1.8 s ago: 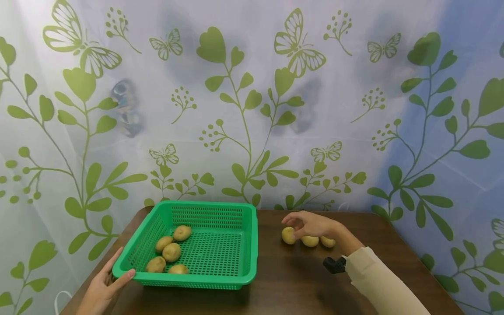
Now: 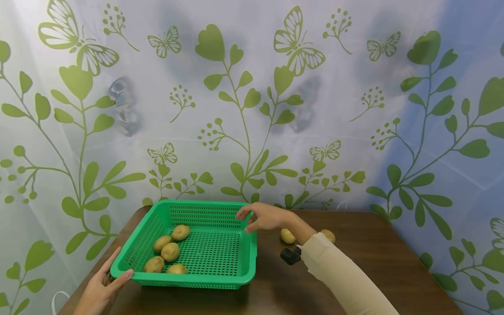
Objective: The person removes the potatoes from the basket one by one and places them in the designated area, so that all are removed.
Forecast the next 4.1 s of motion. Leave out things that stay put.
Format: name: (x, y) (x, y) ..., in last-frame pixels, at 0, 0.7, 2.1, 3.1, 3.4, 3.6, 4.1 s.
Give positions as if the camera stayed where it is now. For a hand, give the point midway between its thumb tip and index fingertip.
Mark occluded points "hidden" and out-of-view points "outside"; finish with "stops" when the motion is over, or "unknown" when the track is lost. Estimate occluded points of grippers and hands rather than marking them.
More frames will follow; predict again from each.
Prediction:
yellow potato: (176, 270) (176, 270) (176, 270) (186, 262) (186, 257) (184, 251) (186, 240)
right hand: (242, 226) (214, 229) (177, 271) (187, 268) (186, 262) (184, 256) (185, 245)

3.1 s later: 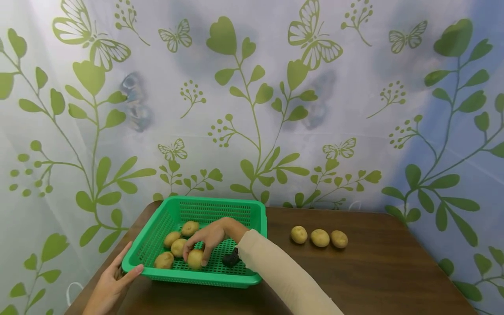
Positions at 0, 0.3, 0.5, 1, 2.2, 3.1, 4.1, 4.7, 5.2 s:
yellow potato: (195, 259) (195, 254) (193, 248) (195, 237) (218, 233) (239, 229) (275, 222) (298, 221) (318, 224)
right hand: (196, 265) (196, 259) (193, 254) (195, 243) (218, 240) (238, 235) (277, 228) (299, 225) (318, 226)

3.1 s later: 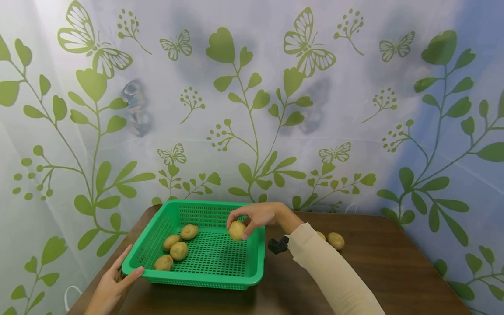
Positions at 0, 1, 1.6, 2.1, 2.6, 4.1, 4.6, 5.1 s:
yellow potato: (237, 231) (273, 224) (295, 223) (314, 225) (332, 226) (351, 243) stops
right hand: (237, 237) (274, 229) (295, 227) (315, 228) (333, 226) (353, 244) (354, 243) (357, 242)

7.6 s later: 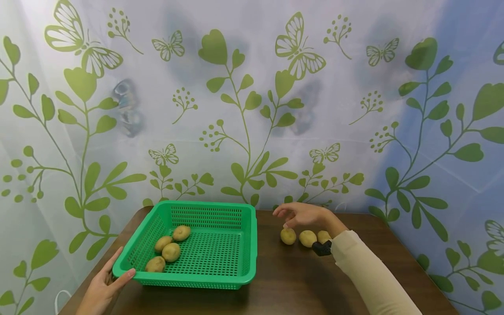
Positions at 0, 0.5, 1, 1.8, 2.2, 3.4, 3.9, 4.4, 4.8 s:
yellow potato: (171, 252) (171, 252) (171, 252) (171, 252) (171, 252) (171, 252) (173, 255) (179, 259) (179, 258)
right hand: (281, 222) (270, 222) (254, 221) (225, 224) (206, 228) (176, 247) (177, 253) (178, 259) (179, 257)

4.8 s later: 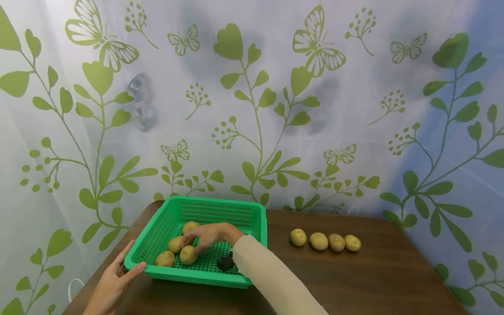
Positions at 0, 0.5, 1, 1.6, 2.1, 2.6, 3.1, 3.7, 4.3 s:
yellow potato: (188, 255) (189, 246) (188, 235) (193, 232) (205, 230) (221, 224) (238, 221) (253, 220) (269, 223)
right hand: (189, 253) (191, 248) (191, 235) (195, 233) (207, 231) (223, 227) (241, 224) (255, 222) (272, 224)

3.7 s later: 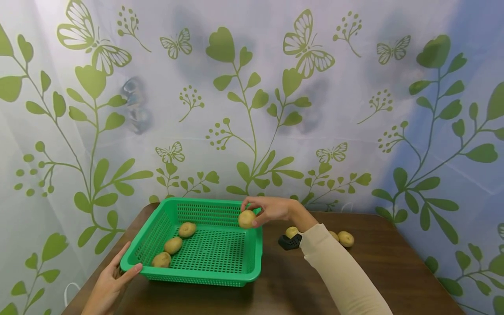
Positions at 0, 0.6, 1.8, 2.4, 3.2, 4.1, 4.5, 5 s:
yellow potato: (247, 219) (264, 221) (289, 244) (292, 251) (295, 257) stops
right hand: (249, 221) (267, 222) (292, 246) (295, 252) (298, 256) (302, 249) (298, 244) (289, 240)

